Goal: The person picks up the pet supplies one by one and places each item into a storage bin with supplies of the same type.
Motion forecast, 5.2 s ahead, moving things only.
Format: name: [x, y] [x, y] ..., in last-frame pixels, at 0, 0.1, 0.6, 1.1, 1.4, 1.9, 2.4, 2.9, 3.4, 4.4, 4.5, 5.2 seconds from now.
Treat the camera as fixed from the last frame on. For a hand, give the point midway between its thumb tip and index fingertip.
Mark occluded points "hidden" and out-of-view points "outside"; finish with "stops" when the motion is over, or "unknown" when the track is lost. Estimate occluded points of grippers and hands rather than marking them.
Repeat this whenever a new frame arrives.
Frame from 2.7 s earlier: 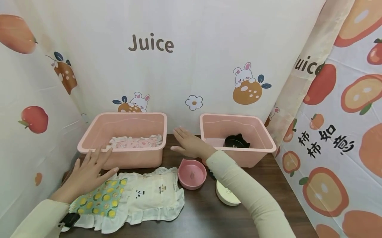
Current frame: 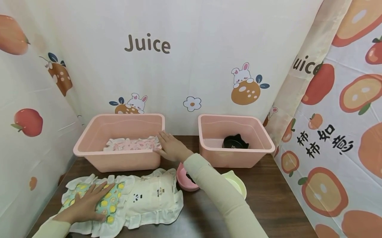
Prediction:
green lemon-print ruffled pillow: [93, 203] [92, 203] [92, 202] [92, 202] [89, 201] [81, 191] [77, 175] [84, 145] [100, 123] [123, 128] [124, 130] [130, 138]
left hand: [109, 203] [108, 203] [109, 203] [105, 204] [99, 203] [92, 194] [89, 179] [92, 149] [108, 126] [134, 129] [135, 130] [139, 140]

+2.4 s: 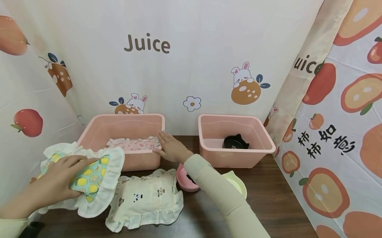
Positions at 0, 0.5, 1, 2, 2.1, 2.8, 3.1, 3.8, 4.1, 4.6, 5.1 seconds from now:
green lemon-print ruffled pillow: [76, 176] [83, 145] [100, 124] [123, 128] [124, 130] [130, 138] stops
left hand: [88, 179] [92, 150] [108, 126] [134, 129] [134, 130] [139, 140] [140, 141] [142, 142] [140, 140] stops

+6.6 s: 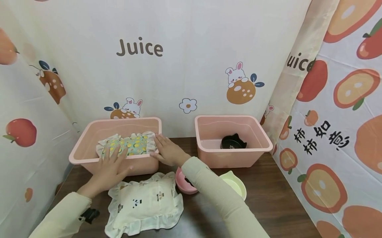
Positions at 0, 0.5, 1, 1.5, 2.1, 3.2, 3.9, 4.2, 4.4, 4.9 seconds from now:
cream bear-print ruffled pillow: [145, 202] [145, 202] [145, 202] [145, 202] [144, 203] [145, 201] [134, 199] [126, 196] [121, 195] [110, 188]
left hand: [128, 159] [141, 173] [147, 189] [148, 196] [148, 200] [150, 198] [138, 198] [129, 196] [124, 196] [112, 191]

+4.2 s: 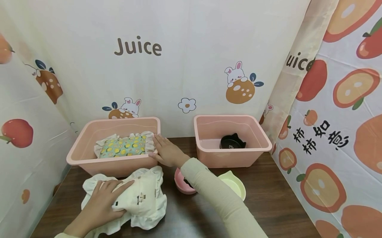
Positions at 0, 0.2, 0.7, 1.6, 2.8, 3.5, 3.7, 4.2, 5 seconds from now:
cream bear-print ruffled pillow: [124, 197] [120, 196] [108, 189] [101, 152] [115, 137] [120, 139] [121, 139] [121, 142] [122, 143]
left hand: [128, 197] [122, 197] [110, 193] [105, 154] [119, 135] [124, 140] [124, 141] [126, 142] [130, 139]

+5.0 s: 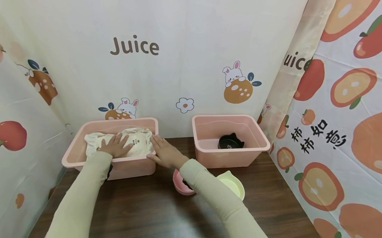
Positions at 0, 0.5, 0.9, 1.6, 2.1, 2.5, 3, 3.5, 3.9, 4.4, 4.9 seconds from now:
right hand: [147, 147] [148, 148] [147, 148] [147, 147] [147, 146] [158, 145] [185, 145] unknown

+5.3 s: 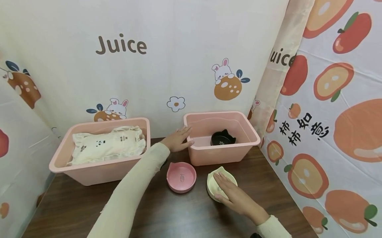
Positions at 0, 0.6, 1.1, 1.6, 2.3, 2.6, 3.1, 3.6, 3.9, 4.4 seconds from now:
pink cat-ear pet bowl: [181, 177] [181, 177] [181, 177] [183, 177] [183, 178] [183, 181] [187, 187] [191, 185] [196, 183] [204, 169]
right hand: [214, 187] [194, 187] [184, 191] [182, 196] [182, 195] [184, 198] [189, 204] [196, 204] [201, 203] [208, 190]

